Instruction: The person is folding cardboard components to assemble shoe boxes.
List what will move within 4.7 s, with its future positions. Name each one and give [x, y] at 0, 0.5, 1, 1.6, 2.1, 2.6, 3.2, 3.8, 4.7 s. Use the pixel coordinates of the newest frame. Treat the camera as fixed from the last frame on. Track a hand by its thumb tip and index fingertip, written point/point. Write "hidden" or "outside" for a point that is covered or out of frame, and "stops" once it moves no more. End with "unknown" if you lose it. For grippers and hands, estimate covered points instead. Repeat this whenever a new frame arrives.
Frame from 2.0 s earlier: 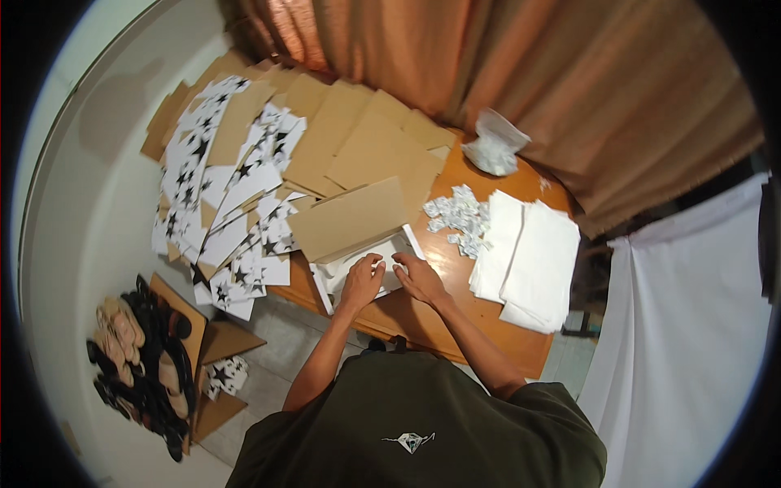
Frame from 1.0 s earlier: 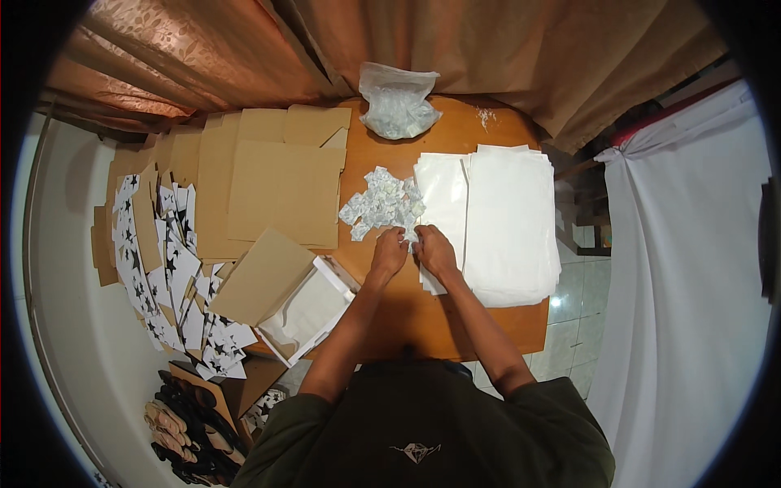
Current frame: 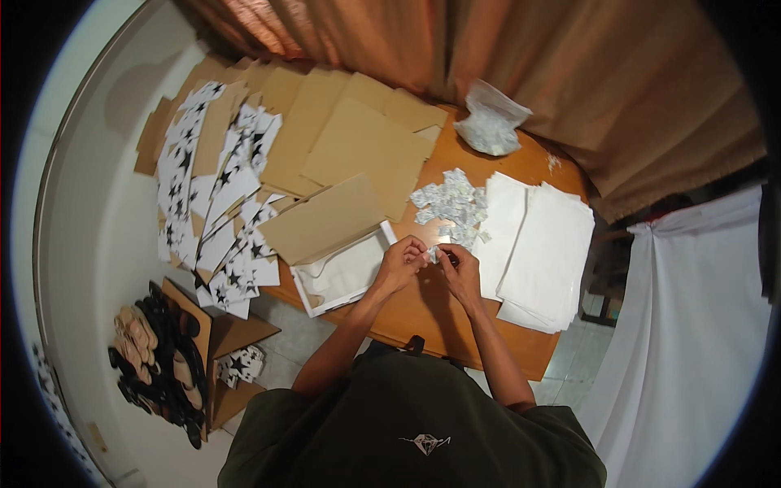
small silica gel packet: [432, 253] [348, 276] hidden hidden hidden hidden hidden hidden hidden
left hand: [427, 257]/[424, 254] [347, 281]/[343, 280] [333, 269]/[327, 264] [300, 217]/[296, 201] [333, 283]/[325, 273] [349, 302]/[343, 290] [346, 297]/[342, 286] stops
right hand: [439, 253]/[438, 248] [351, 277]/[352, 273] [356, 262]/[356, 252] [329, 203]/[323, 190] [359, 273]/[354, 265] [378, 296]/[375, 287] [376, 288]/[374, 282] stops

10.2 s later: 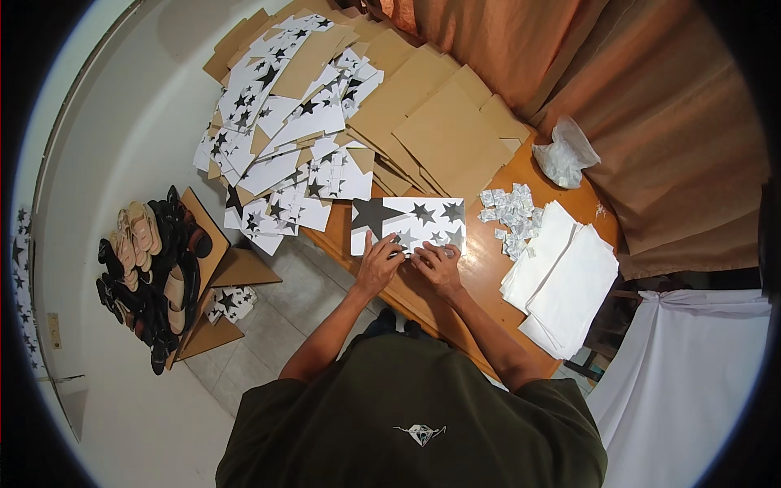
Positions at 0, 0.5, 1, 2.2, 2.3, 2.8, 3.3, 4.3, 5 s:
white shoe box with black stars: [408, 227] [408, 226] [408, 227] [408, 225] [409, 224] [413, 232] [421, 232] [420, 233] [413, 242]
left hand: [399, 260]/[402, 255] [401, 258]/[400, 254] [405, 259]/[405, 252] [388, 255]/[371, 229] [387, 254]/[371, 229] [384, 263]/[371, 235] [382, 258]/[376, 235] [386, 252]/[360, 243] [407, 269]/[380, 257]
right hand: [422, 265]/[413, 255] [419, 257]/[418, 248] [421, 261]/[418, 251] [432, 255]/[449, 230] [433, 255]/[450, 229] [438, 264]/[458, 235] [453, 267]/[469, 245] [458, 264]/[481, 246] [455, 265]/[462, 253]

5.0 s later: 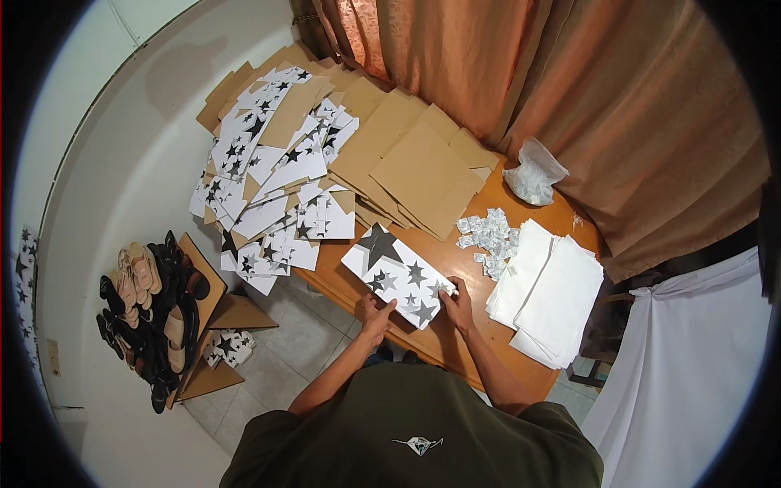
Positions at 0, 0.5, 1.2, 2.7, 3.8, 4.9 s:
white shoe box with black stars: [398, 276] [406, 252] [396, 244] hidden [36, 233] [31, 230]
left hand: [394, 301]/[369, 293] [398, 295]/[369, 261] [380, 287]/[347, 249] unknown
right hand: [439, 292]/[445, 281] [439, 291]/[449, 264] [431, 265]/[441, 235] unknown

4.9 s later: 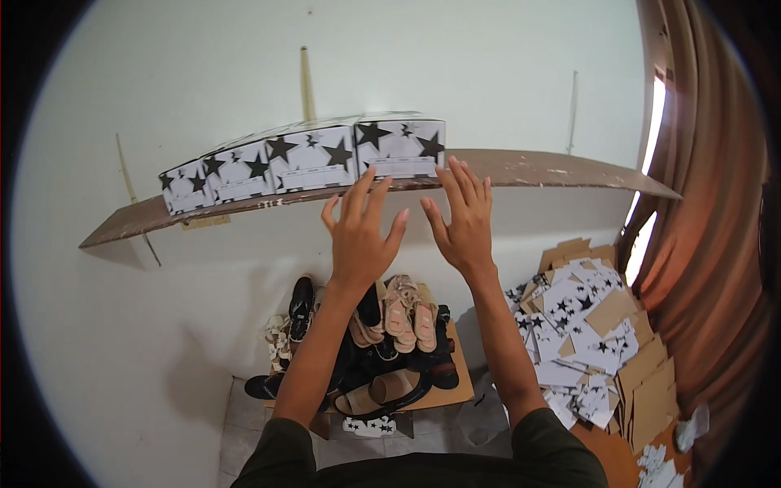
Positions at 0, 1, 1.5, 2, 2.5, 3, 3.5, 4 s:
star-printed folding cardboard box blank: [576, 298] [576, 298] [576, 298] [576, 298] [576, 298] [572, 299] [576, 299] [599, 315]
left hand: [405, 217]/[389, 183] [531, 424]/[530, 416] [551, 420]/[548, 412] [543, 357]/[540, 352] [536, 320]/[532, 317] [543, 311]/[534, 295] [546, 309]/[535, 300] [567, 313]/[566, 314]
right hand: [427, 203]/[445, 170] [585, 459]/[597, 449] [597, 439]/[607, 426] [595, 374]/[602, 365] [585, 330]/[590, 326] [575, 318]/[583, 318] [582, 314]/[584, 311] [616, 331]/[617, 323]

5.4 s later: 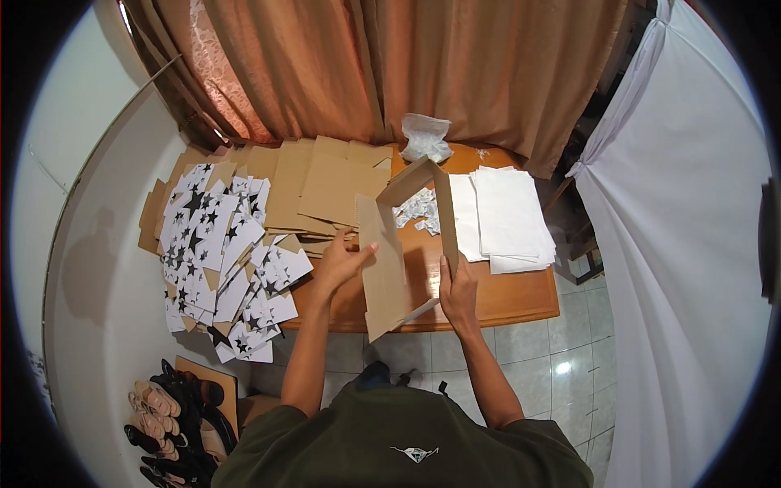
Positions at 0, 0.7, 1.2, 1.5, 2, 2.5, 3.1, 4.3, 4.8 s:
star-printed folding cardboard box blank: [406, 244] [405, 240] [398, 240] [390, 244] stops
left hand: [369, 243]/[343, 228] [376, 259]/[374, 240] [370, 264]/[366, 243] [365, 262]/[359, 242] [389, 266]/[371, 244] [397, 270]/[381, 245] [397, 273]/[383, 247] [398, 268]/[383, 247] [391, 268]/[386, 248]
right hand: [444, 259]/[448, 246] [437, 258]/[444, 243] [426, 262]/[430, 249] [417, 267]/[420, 255] [412, 263]/[423, 240] [406, 268]/[411, 252] [410, 261]/[413, 245] [415, 305]/[414, 295] [414, 293]/[417, 280]

